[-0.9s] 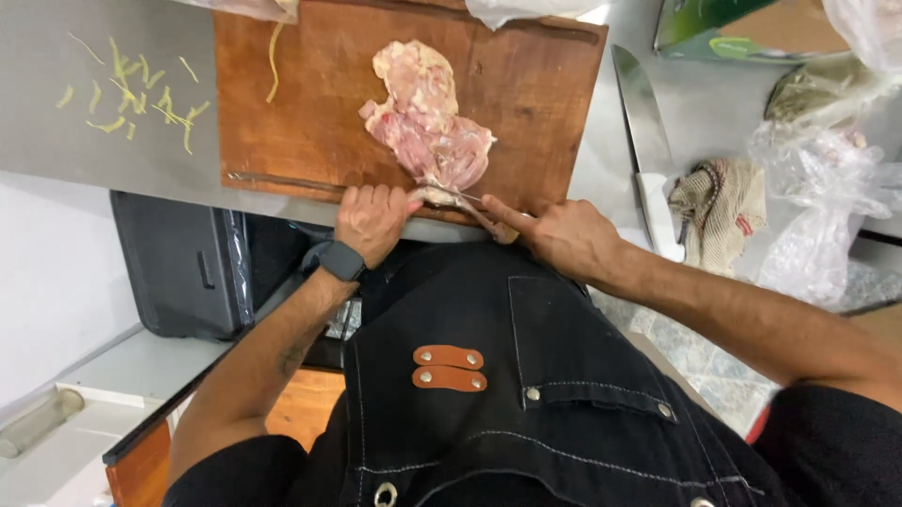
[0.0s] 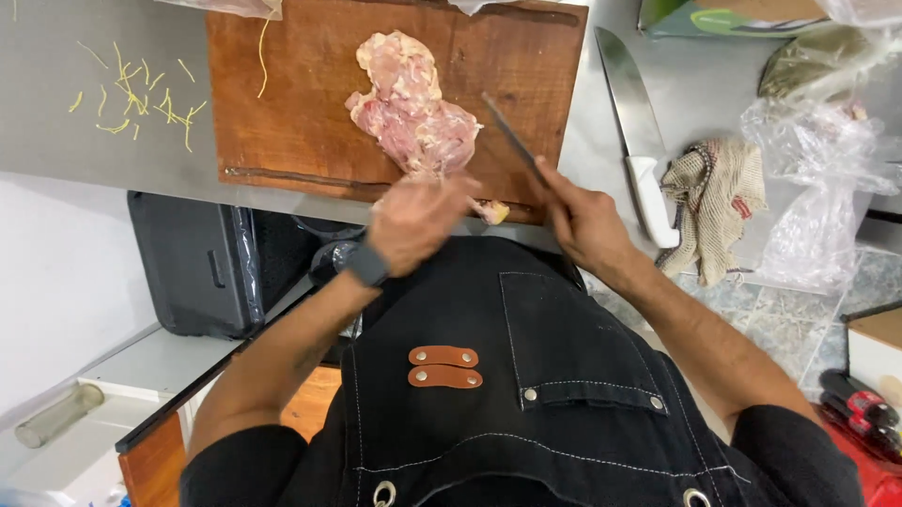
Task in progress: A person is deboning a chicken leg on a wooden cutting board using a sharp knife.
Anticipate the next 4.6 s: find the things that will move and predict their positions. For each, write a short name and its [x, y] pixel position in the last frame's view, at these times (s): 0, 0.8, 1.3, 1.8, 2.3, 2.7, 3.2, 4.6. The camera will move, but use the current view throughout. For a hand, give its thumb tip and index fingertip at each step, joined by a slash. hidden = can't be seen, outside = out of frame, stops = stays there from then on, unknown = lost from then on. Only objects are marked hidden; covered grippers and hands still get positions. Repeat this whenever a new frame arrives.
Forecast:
thin boning knife: [524, 155] [453, 184] [433, 198] [426, 199] [438, 215] [447, 228] [413, 190] [402, 197]
raw chicken leg meat: [413, 110] [415, 126] [405, 128] [408, 124] stops
chicken leg bone: [476, 206] [390, 174] [381, 174] [392, 176] stops
left hand: [446, 200]/[457, 184] [368, 176]/[360, 175] [378, 201]/[372, 190] [385, 222]/[392, 204] [386, 223]/[394, 206] [378, 219]/[383, 202] [376, 188]/[370, 186] [349, 135]/[351, 139]
right hand: [553, 203]/[538, 163] [470, 236]/[459, 194] [444, 260]/[433, 214] [451, 252]/[431, 207] [459, 269]/[443, 225] [462, 275]/[451, 231] [422, 250]/[419, 204] [400, 243]/[401, 203]

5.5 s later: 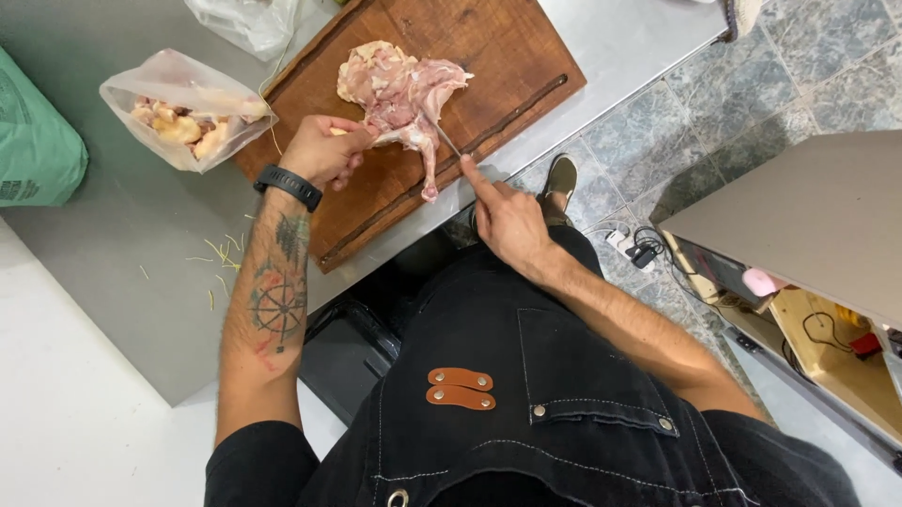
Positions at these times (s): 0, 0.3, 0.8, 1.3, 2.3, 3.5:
thin boning knife: [459, 154] [453, 154] [452, 159] [468, 169] [463, 157] [423, 186]
chicken leg bone: [420, 141] [418, 139] [418, 144] [416, 144] [402, 171] [371, 186]
left hand: [368, 142]/[371, 142] [370, 141]/[372, 143] [373, 147]/[376, 148] [387, 150]/[386, 145] [405, 205]/[395, 191] [361, 214]/[359, 209]
right hand: [482, 203]/[460, 166] [483, 203]/[457, 166] [482, 205]/[458, 166] [496, 211]/[472, 179] [513, 180]/[476, 160] [464, 209]/[429, 181]

